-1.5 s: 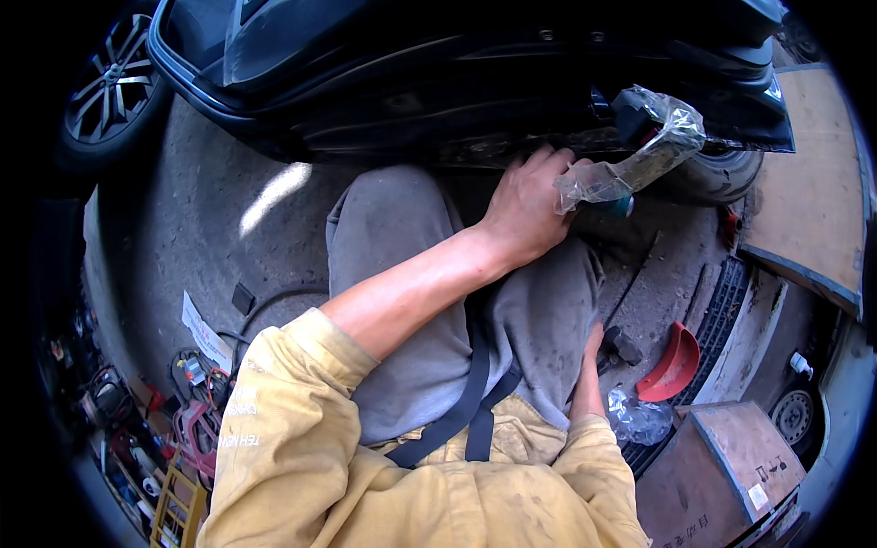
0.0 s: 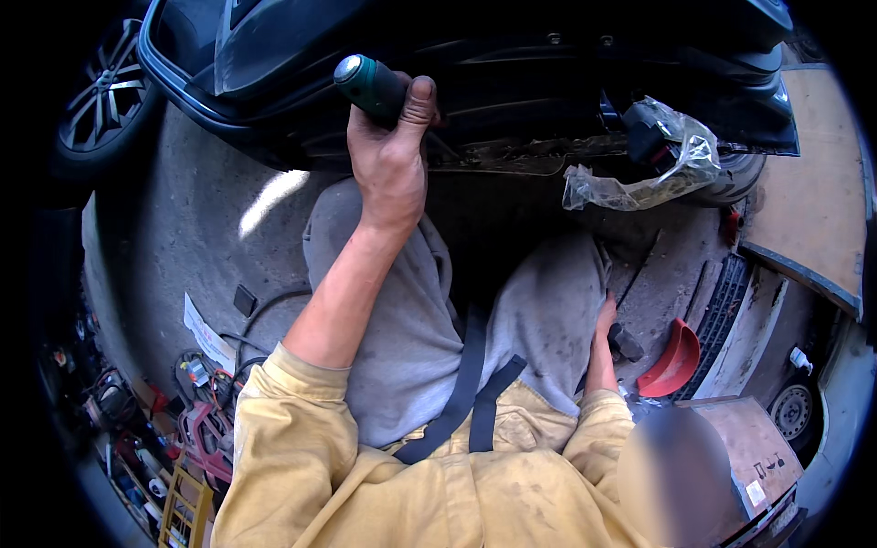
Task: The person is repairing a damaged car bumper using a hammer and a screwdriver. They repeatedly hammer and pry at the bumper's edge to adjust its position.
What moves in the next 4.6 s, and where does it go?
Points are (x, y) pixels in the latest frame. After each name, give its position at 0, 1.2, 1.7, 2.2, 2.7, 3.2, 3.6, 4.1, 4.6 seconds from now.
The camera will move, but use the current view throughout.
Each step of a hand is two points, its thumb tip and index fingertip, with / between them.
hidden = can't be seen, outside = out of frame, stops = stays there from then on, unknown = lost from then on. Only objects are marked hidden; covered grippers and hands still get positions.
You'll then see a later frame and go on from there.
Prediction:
teal and black screwdriver: (381, 93) (453, 111) (593, 231) (594, 208) (579, 199) (571, 194) (569, 201) (564, 195) (566, 193)
pick hammer with black and yellow grip: hidden (567, 303) (665, 362) (635, 328) (636, 323) (705, 427) (686, 365) (616, 320) (611, 315)
left hand: (426, 85)/(415, 83) (495, 121)/(482, 105) (568, 224)/(583, 205) (564, 209)/(578, 181) (554, 206)/(571, 175) (548, 201)/(565, 171) (545, 202)/(567, 176) (547, 200)/(559, 172) (547, 200)/(561, 169)
right hand: (593, 291)/(601, 290) (549, 318)/(567, 310) (655, 345)/(660, 339) (591, 332)/(596, 330) (586, 325)/(591, 323) (698, 386)/(683, 384) (653, 347)/(654, 351) (566, 332)/(576, 335) (565, 327)/(575, 331)

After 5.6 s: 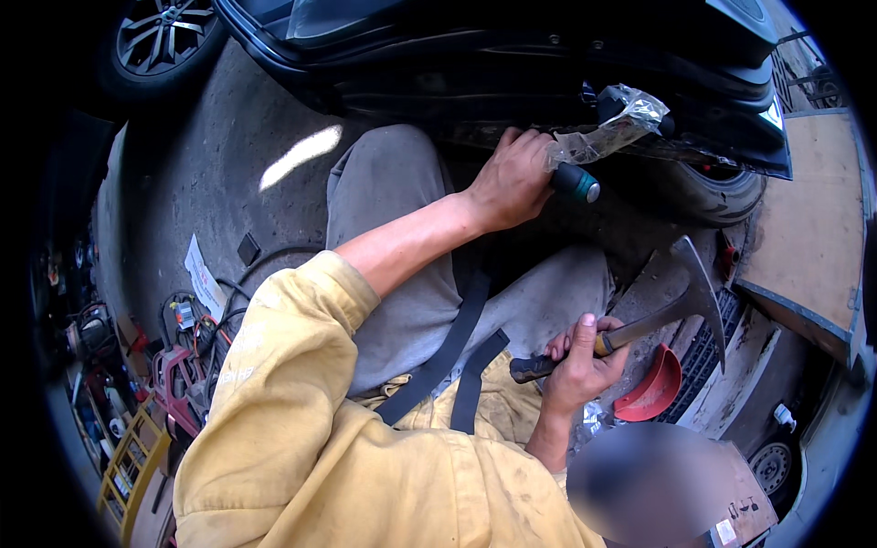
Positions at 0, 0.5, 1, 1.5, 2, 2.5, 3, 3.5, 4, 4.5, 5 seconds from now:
teal and black screwdriver: (565, 178) (563, 171) (562, 193) (557, 190) (542, 198) (532, 197) (560, 248) (563, 257) (577, 204) (568, 197) (558, 181)
pick hammer with black and yellow grip: (634, 330) (759, 444) (630, 326) (578, 296) (488, 292) (695, 448) (625, 303) (620, 298) (643, 328) (625, 315) (658, 316)
black wiring connector with trailing clear tape: (629, 114) (629, 114) (629, 114) (629, 114) (598, 163) (597, 184) stops
left hand: (548, 181)/(562, 154) (547, 177)/(562, 147) (539, 191)/(558, 162) (531, 194)/(552, 164) (529, 196)/(550, 173) (519, 193)/(541, 181) (561, 235)/(553, 228) (564, 262)/(552, 233) (570, 218)/(586, 183) (571, 207)/(575, 177) (560, 195)/(565, 164)
right hand: (589, 314)/(595, 323) (777, 429)/(753, 429) (592, 315)/(599, 323) (536, 301)/(544, 309) (496, 309)/(502, 313) (702, 417)/(688, 415) (550, 294)/(564, 282) (574, 275)/(573, 281) (629, 310)/(610, 318) (601, 300)/(585, 310) (636, 327)/(619, 325)

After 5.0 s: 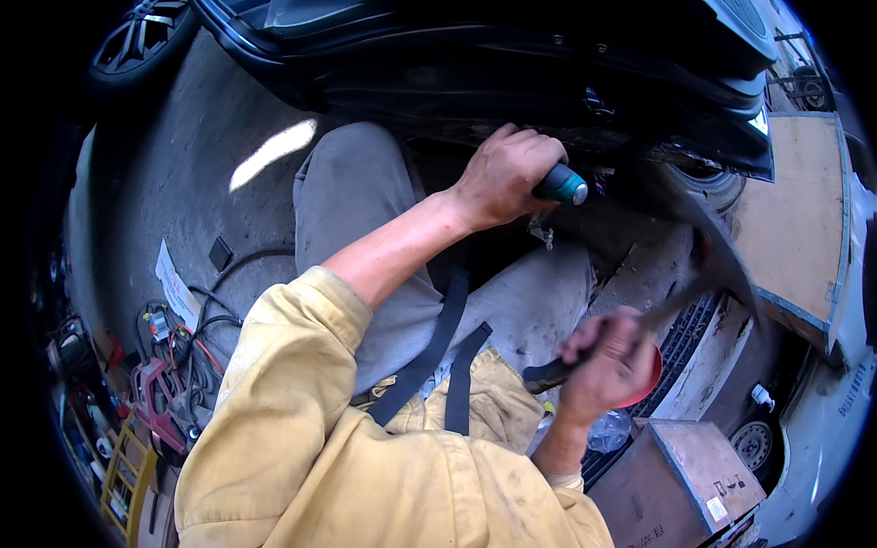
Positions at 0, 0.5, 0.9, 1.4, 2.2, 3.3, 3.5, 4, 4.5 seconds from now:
teal and black screwdriver: (551, 181) (555, 191) (554, 175) (555, 169) (561, 163) (569, 220) (560, 219) (253, 75) (289, 151)
pick hammer with black and yellow grip: (655, 318) (684, 393) (596, 317) (599, 319) (647, 393) (633, 389) (616, 358) (544, 244) (476, 168)
left hand: (551, 194)/(560, 164) (551, 194)/(561, 174) (555, 183)/(561, 158) (554, 176)/(562, 154) (554, 172)/(559, 148) (554, 208)/(570, 194) (545, 213)/(561, 198) (302, 64)/(274, 48) (319, 135)/(299, 130)
right hand: (635, 329)/(616, 326) (667, 358)/(638, 359) (578, 303)/(563, 310) (704, 398)/(668, 388) (703, 398)/(665, 396) (639, 370)/(617, 375) (607, 347)/(589, 356) (523, 263)/(522, 265) (516, 201)/(509, 217)

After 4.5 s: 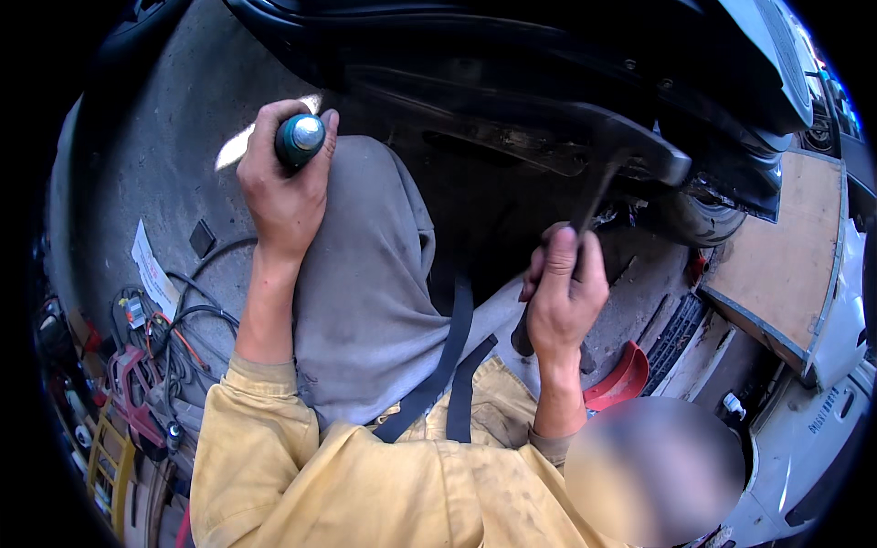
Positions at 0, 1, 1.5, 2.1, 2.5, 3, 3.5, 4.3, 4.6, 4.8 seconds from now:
teal and black screwdriver: (297, 141) (326, 131) (508, 69) (560, 247) (546, 254) (511, 230) (477, 202) (485, 221) (494, 224) (505, 217)
pick hammer with black and yellow grip: (578, 226) (540, 229) (539, 303) (548, 290) stops
left hand: (336, 124)/(312, 115) (365, 113)/(343, 103) (562, 98)/(539, 83) (548, 251)/(583, 232) (531, 254)/(576, 229) outside outside outside stops
right hand: (559, 229)/(544, 240) (527, 227)/(519, 257) (524, 315)/(521, 337) (607, 267)/(577, 247) (541, 256)/(564, 237) (504, 245)/(525, 227) (466, 214)/(492, 195) (470, 232)/(493, 213) (483, 251)/(505, 227) (495, 243)/(517, 219)

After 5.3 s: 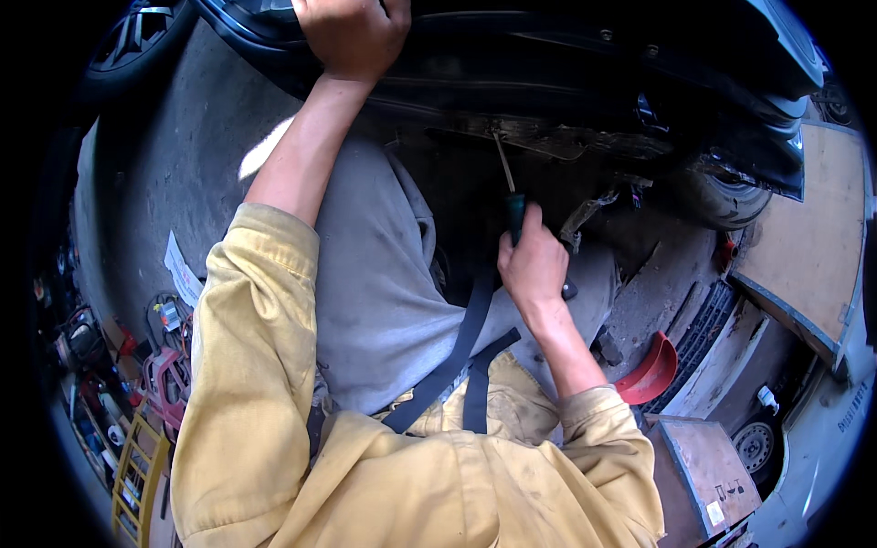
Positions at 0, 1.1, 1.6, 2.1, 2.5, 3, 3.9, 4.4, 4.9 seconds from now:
teal and black screwdriver: (515, 207) (501, 195) (502, 198) (490, 216) (479, 233) (473, 180) (483, 181) (471, 165) (496, 172)
left hand: outside outside outside outside outside (453, 166)/(459, 172) unknown
right hand: (506, 236)/(528, 207) (488, 217)/(503, 221) (490, 208)/(506, 198) (440, 43)/(403, 105) (480, 240)/(470, 242) (466, 203)/(466, 188) (485, 196)/(479, 163) (475, 178)/(464, 157) (497, 191)/(488, 165)

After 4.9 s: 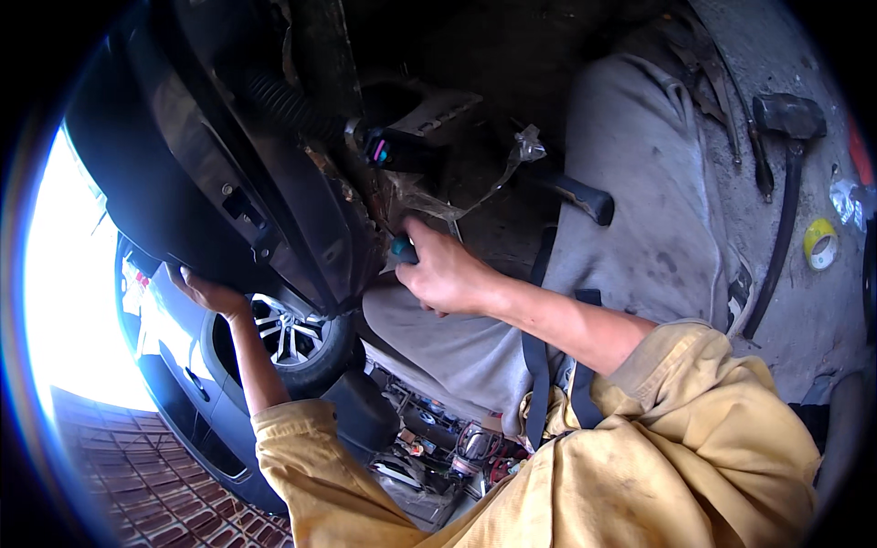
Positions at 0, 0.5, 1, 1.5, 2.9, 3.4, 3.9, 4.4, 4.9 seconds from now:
teal and black screwdriver: (401, 248) (375, 261) (394, 259) (390, 264) (384, 248) (379, 242) (415, 266) (384, 245) (453, 221)
right hand: (405, 267)/(405, 240) (365, 280)/(387, 247) (405, 278)/(401, 250) (393, 282)/(387, 264) (379, 259)/(383, 239) (375, 267)/(374, 245) (398, 287)/(401, 259) (374, 255)/(379, 247) (422, 247)/(426, 219)

